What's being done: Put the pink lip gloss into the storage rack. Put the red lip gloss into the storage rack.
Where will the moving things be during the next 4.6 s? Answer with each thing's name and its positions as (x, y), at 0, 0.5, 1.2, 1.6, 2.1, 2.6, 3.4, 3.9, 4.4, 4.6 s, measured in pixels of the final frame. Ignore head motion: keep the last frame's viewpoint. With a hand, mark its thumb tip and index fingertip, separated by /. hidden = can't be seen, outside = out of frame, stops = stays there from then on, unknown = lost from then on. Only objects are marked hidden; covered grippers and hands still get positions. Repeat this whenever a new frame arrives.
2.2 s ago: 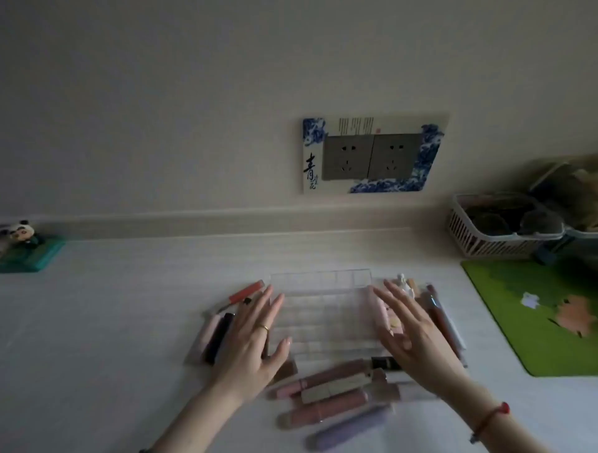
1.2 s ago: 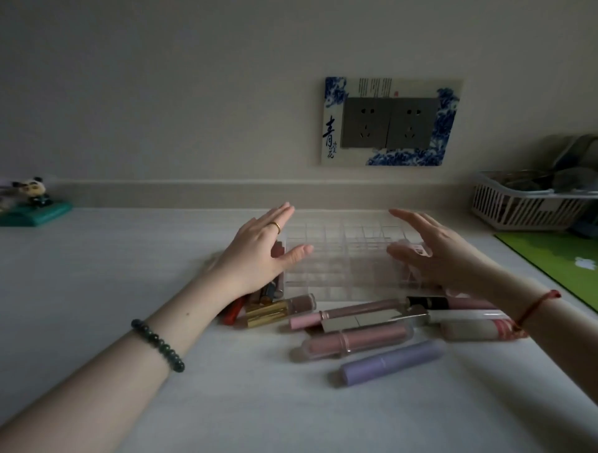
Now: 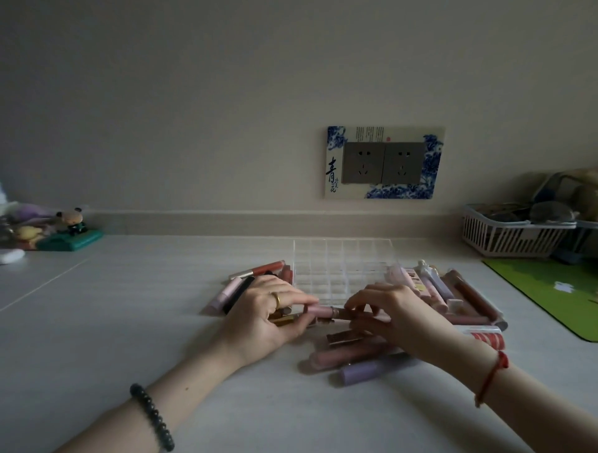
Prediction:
slim pink lip gloss with bear charm: (344, 314) (314, 188) (303, 224) (304, 228) stops
slim red lip gloss: (254, 312) (254, 312) (254, 312) (254, 312) (254, 312) (251, 314) (247, 317) (248, 247) (303, 219) (322, 201)
left hand: (317, 314)/(319, 303) (309, 208)/(308, 199) (309, 236)/(307, 233) (308, 236)/(305, 230) (308, 242)/(305, 232) (284, 232)/(282, 217) (232, 265)/(240, 255) (239, 237)/(246, 239) (309, 243)/(308, 234) (305, 241)/(303, 232)
right hand: (348, 321)/(340, 309) (312, 196)/(308, 189) (302, 227)/(301, 219) (302, 231)/(301, 224) (303, 236)/(301, 224) (315, 207)/(319, 192) (249, 312)/(230, 313) (257, 237)/(248, 231) (303, 207)/(302, 191) (324, 192)/(323, 174)

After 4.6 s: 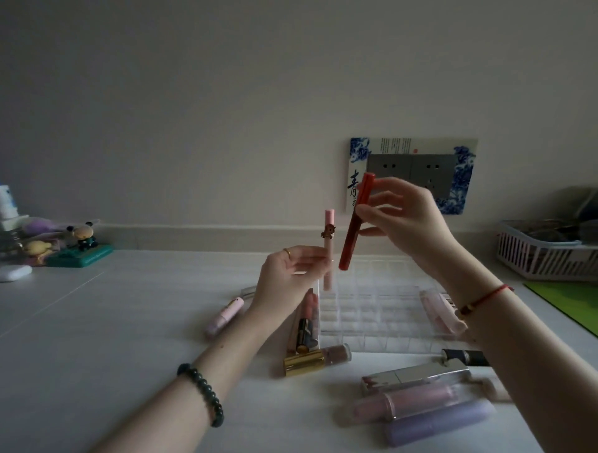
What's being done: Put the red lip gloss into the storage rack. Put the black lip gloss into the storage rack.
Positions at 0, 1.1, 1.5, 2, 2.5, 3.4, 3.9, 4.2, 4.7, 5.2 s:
slim red lip gloss: (357, 221) (348, 249) stops
slim black lip gloss with lettering: (269, 324) (269, 324) (269, 324) (269, 324) (269, 324) (244, 347) (255, 287) (318, 233) (373, 205) (368, 242)
left hand: (333, 264)/(332, 254) (283, 265)/(285, 258) (281, 265)/(282, 258) (265, 270)/(275, 267) (278, 284)/(293, 282) (279, 305)/(300, 291) (277, 288)/(288, 289) (310, 267)/(317, 264) (320, 272)/(314, 247) (335, 322)/(315, 271)
right hand: (357, 210)/(356, 191) (345, 241)/(345, 220) (346, 244)/(349, 218) (321, 228)/(310, 212) (255, 349)/(238, 348) (248, 346)/(232, 334) (259, 284)/(246, 272) (324, 213)/(321, 207) (369, 205)/(368, 182) (364, 239)/(362, 218)

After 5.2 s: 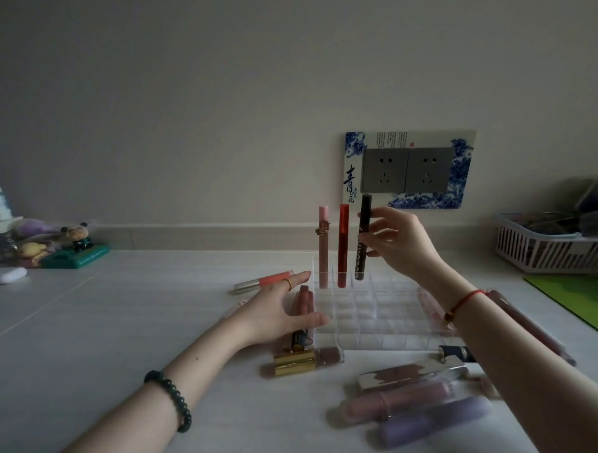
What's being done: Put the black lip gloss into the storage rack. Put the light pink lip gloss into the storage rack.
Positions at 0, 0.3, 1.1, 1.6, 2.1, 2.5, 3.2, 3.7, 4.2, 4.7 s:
rounded light pink lip gloss: (397, 400) (397, 400) (397, 400) (397, 400) (397, 400) (400, 387) (411, 233) (384, 241) (379, 251) (381, 251)
left hand: (330, 320)/(310, 269) (330, 320)/(312, 270) (331, 317)/(312, 263) (385, 407)/(376, 349) (377, 429)/(374, 395) (376, 397)/(379, 380) (342, 301)/(319, 256) (345, 346)/(313, 279) stops
right hand: (359, 235)/(357, 214) (359, 244)/(355, 225) (364, 245)/(370, 214) (421, 356)/(406, 321) (417, 427)/(396, 386) (409, 421)/(389, 372) (404, 253)/(407, 231) (376, 247)/(383, 232) (373, 256)/(377, 245) (375, 258)/(381, 236)

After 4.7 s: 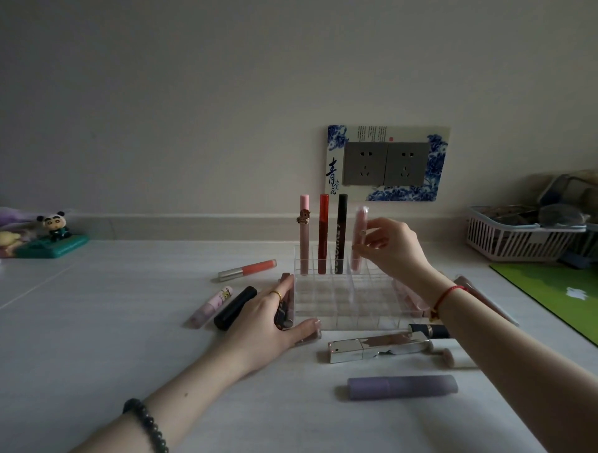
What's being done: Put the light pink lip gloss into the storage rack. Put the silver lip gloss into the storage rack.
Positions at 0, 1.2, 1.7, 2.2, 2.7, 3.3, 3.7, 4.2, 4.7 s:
square silver lip gloss: (377, 346) (375, 346) (388, 299) (387, 280) (393, 210) (376, 238) stops
left hand: (322, 324)/(294, 266) (350, 355)/(353, 330) (376, 341)/(369, 309) (382, 329)/(380, 324) (321, 315)/(323, 284) (312, 307)/(294, 262) stops
right hand: (353, 246)/(359, 225) (368, 352)/(353, 334) (381, 302)/(381, 276) (384, 287)/(378, 259) (386, 208)/(391, 195) (369, 237)/(374, 222) (367, 237)/(374, 223) (395, 222)/(398, 202) (434, 265)/(440, 256)

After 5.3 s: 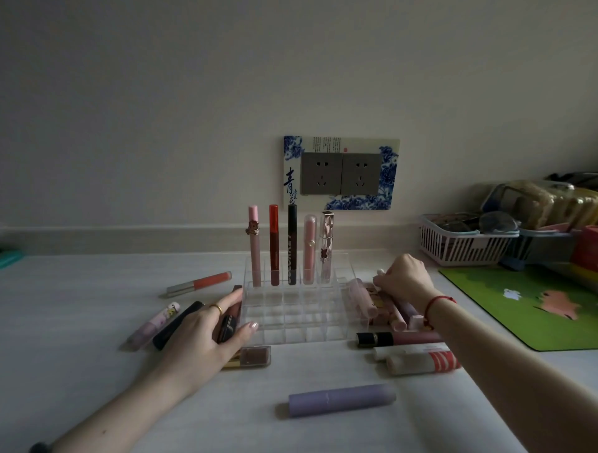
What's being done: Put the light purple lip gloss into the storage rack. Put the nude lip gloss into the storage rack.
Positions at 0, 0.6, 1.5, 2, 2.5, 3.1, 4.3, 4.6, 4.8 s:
light purple lip gloss with ornate cap: (399, 301) (395, 240) (343, 228) (339, 244) (340, 246) (343, 241) stops
slim nude lip gloss: hidden (411, 306) (411, 306) (411, 306) (411, 306) (411, 306) (357, 235) (268, 237) (253, 238)
left hand: (257, 322)/(246, 277) (256, 320)/(244, 275) (257, 318)/(243, 274) (255, 320)/(243, 276) (255, 319)/(244, 276) (255, 321)/(244, 277) (250, 298)/(245, 264) (252, 266)/(250, 248) (258, 263)/(254, 259)
right hand: (376, 274)/(390, 285) (382, 209)/(397, 200) (337, 207)/(347, 187) (331, 224)/(341, 203) (334, 227)/(343, 206) (375, 230)/(381, 213) (355, 239)/(354, 220) (269, 237)/(272, 223) (253, 241)/(257, 225)

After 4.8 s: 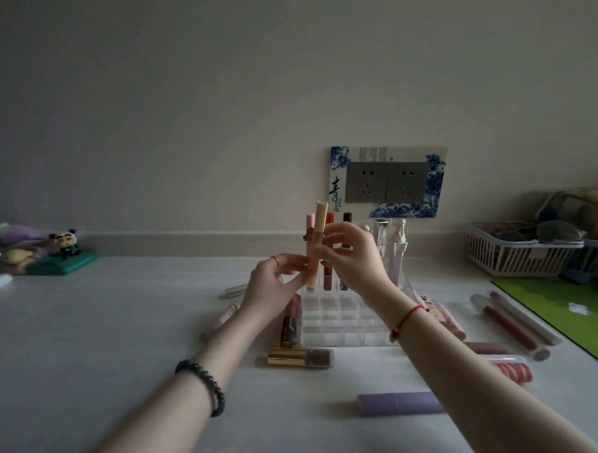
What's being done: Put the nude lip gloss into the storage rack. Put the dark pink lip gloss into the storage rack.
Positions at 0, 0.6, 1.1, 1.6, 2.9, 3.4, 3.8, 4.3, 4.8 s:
slim nude lip gloss: (317, 245) (312, 263) stops
dark pink lip gloss with black cap: (478, 348) (478, 348) (478, 348) (478, 348) (487, 351) (462, 293) (374, 255) (343, 253) (333, 271)
left hand: (317, 268)/(314, 265) (317, 275)/(314, 272) (315, 274)/(314, 269) (307, 258)/(301, 252) (437, 338)/(443, 319) (432, 280)/(419, 249) (369, 293)/(361, 279) (308, 271)/(307, 258) (288, 276)/(287, 266)
right hand: (314, 247)/(317, 233) (309, 260)/(312, 250) (309, 266)/(312, 253) (318, 263)/(321, 249) (471, 339)/(462, 336) (447, 301)/(426, 298) (364, 275)/(359, 261) (338, 248)/(338, 236) (327, 267)/(329, 253)

